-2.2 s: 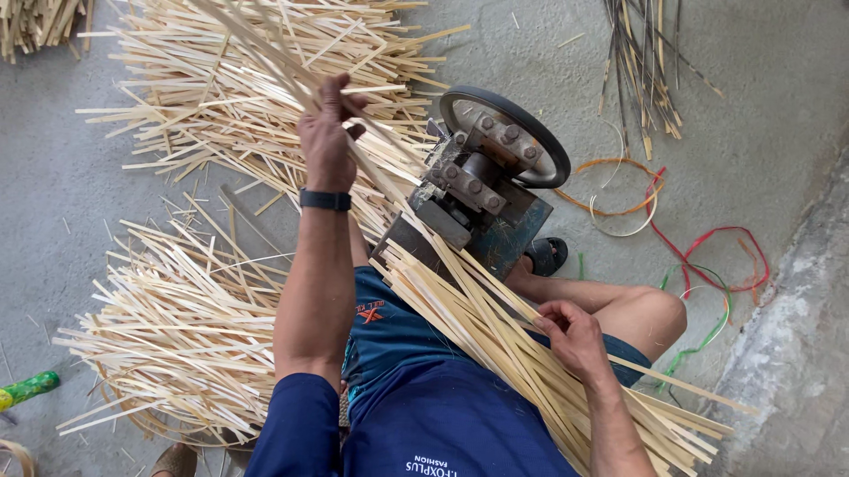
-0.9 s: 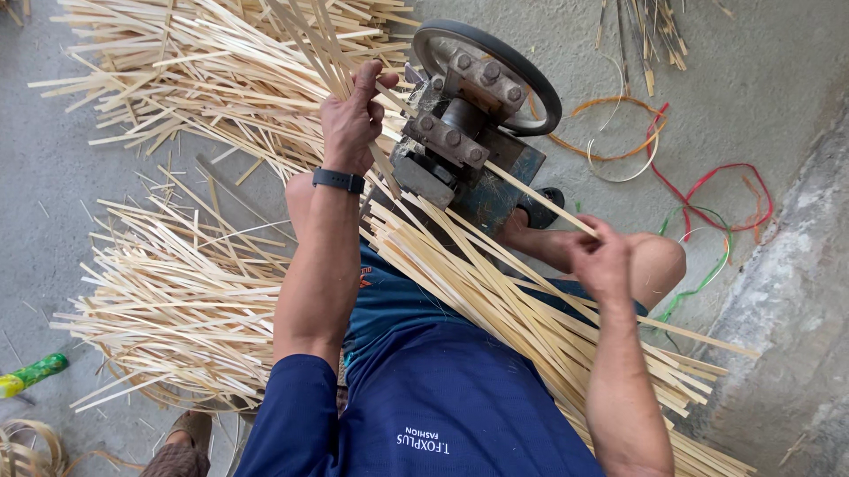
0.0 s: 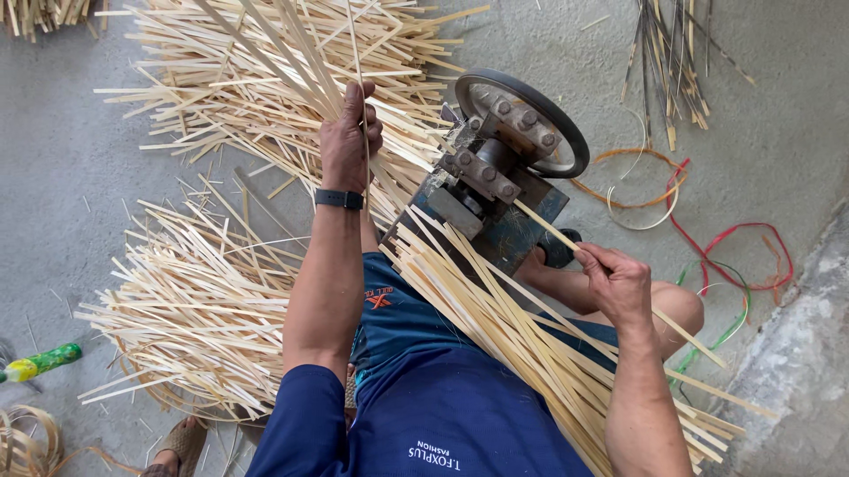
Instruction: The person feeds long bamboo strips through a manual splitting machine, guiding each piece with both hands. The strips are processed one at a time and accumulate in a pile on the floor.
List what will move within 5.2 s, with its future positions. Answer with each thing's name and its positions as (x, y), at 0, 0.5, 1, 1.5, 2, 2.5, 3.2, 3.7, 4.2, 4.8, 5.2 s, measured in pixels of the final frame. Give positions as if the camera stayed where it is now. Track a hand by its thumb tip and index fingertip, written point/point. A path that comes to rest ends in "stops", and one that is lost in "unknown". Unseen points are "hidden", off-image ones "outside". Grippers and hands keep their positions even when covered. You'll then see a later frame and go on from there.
bunch of thin bamboo strips: (318, 90) (334, 72) (521, 141) (307, 96) (347, 104) (578, 149) (367, 104) (346, 104) (372, 104) (360, 91) (307, 87)
long bamboo strip: (613, 278) (399, 106) hidden hidden hidden hidden hidden hidden hidden hidden hidden
long bamboo strip: hidden hidden (648, 100) (673, 302) (554, 235) hidden hidden hidden hidden hidden hidden
long bamboo strip: hidden hidden hidden hidden hidden (637, 263) (547, 226) hidden hidden hidden hidden
long bamboo strip: hidden hidden hidden hidden hidden hidden hidden (623, 329) (614, 279) (368, 84) hidden
left hand: (351, 86)/(371, 89) (366, 68)/(378, 69) (529, 191)/(534, 182) (339, 97)/(360, 94) (377, 123)/(391, 116) (493, 238)/(506, 237) (408, 122)/(409, 118) (384, 113)/(393, 122) (411, 115)/(414, 113) (395, 92)/(407, 96) (328, 84)/(351, 86)
right hand: (581, 252)/(584, 242) (568, 250)/(573, 245) (598, 160)/(595, 142) (675, 293)/(671, 294) (588, 262)/(598, 255) (578, 256)/(581, 244) (566, 243)/(568, 239) (595, 319)/(595, 312) (607, 275)/(607, 270) (525, 322)/(529, 314) (557, 302)/(558, 296)

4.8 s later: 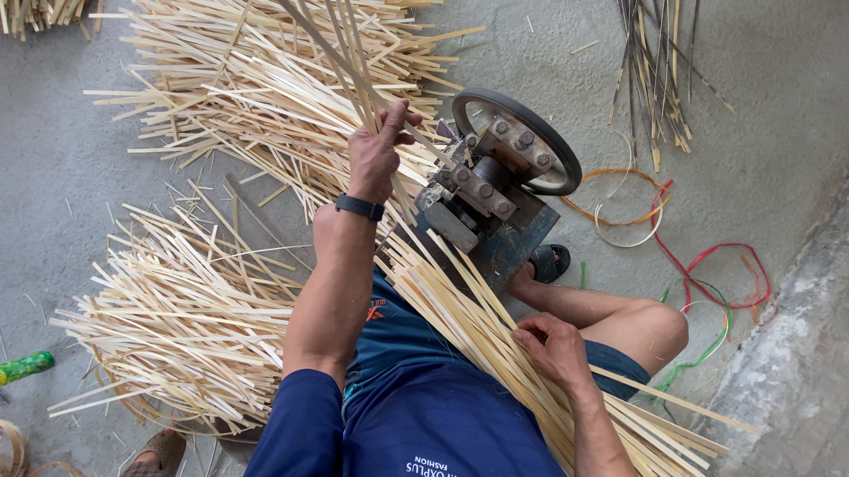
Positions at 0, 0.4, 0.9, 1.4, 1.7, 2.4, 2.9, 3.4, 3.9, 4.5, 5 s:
bunch of thin bamboo strips: (363, 99) (311, 93) (349, 107) (378, 101) (307, 83) (389, 105) (310, 94) (385, 108) (351, 107) (334, 108) (372, 103)
long bamboo strip: hidden (591, 341) (637, 323) (522, 227) hidden hidden hidden hidden hidden hidden hidden
long bamboo strip: hidden hidden hidden (603, 336) (624, 315) (525, 204) hidden hidden hidden hidden hidden
long bamboo strip: hidden hidden hidden hidden hidden hidden (657, 329) (541, 218) hidden hidden hidden
long bamboo strip: hidden hidden hidden hidden hidden hidden hidden hidden (615, 343) (634, 317) (540, 236)
left hand: (399, 102)/(409, 106) (333, 92)/(354, 94) (389, 120)/(399, 129) (417, 121)/(429, 126) (337, 82)/(362, 90) (421, 101)/(433, 109) (330, 80)/(352, 89) (422, 111)/(427, 115) (387, 107)/(398, 113) (377, 116)/(385, 123) (418, 120)/(424, 129)
right hand: (518, 332)/(523, 324) (550, 312)/(552, 306) (593, 294)/(596, 285) (558, 303)/(564, 291) (616, 317)/(620, 308) (498, 312)/(506, 302) (598, 292)/(604, 282) (513, 311)/(517, 299) (564, 307)/(567, 301) (608, 307)/(613, 301) (572, 267)/(580, 258)

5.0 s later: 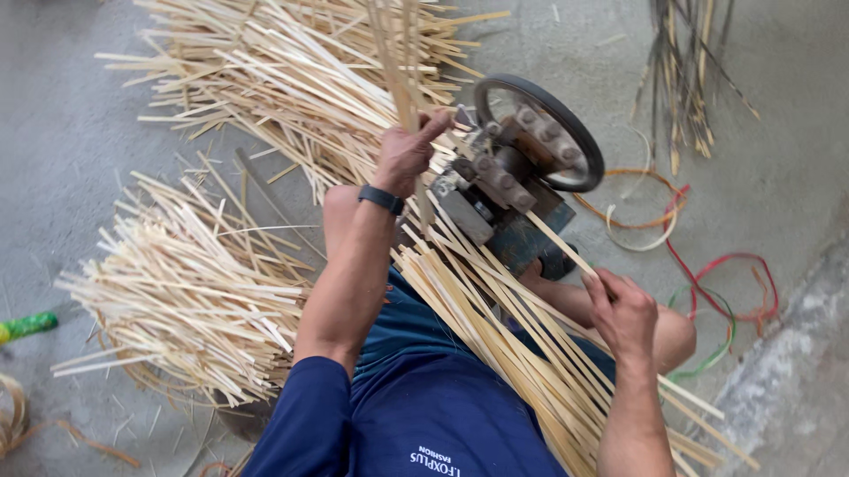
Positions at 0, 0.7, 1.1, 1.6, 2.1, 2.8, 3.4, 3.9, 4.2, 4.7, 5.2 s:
bunch of thin bamboo strips: (402, 93) (350, 82) (414, 77) (362, 53) (358, 87) (418, 89) (386, 81) (418, 91) (375, 70) (384, 96) (393, 86)
long bamboo strip: hidden (628, 285) (577, 240) hidden hidden hidden hidden hidden hidden hidden hidden
long bamboo strip: hidden hidden hidden (583, 322) (657, 321) (537, 220) hidden hidden hidden hidden hidden
long bamboo strip: hidden hidden hidden hidden hidden hidden (624, 306) (481, 157) (425, 100) hidden hidden
long bamboo strip: hidden hidden hidden hidden hidden hidden hidden hidden (568, 313) (643, 305) (530, 206)
left hand: (447, 114)/(451, 123) (382, 82)/(404, 87) (459, 113)/(464, 122) (396, 59)/(414, 63) (391, 88)/(407, 97) (446, 101)/(457, 110) (423, 90)/(424, 106) (447, 101)/(458, 113) (397, 58)/(420, 67) (423, 97)/(424, 105) (426, 78)/(436, 86)
right hand: (587, 276)/(595, 267) (661, 331)/(667, 327) (621, 283)/(631, 283) (583, 325)/(587, 316) (661, 328)/(662, 327) (570, 315)/(576, 304) (601, 280)/(602, 274) (553, 323)/(556, 309) (577, 316)/(575, 311) (632, 289)/(636, 288) (596, 257)/(601, 255)

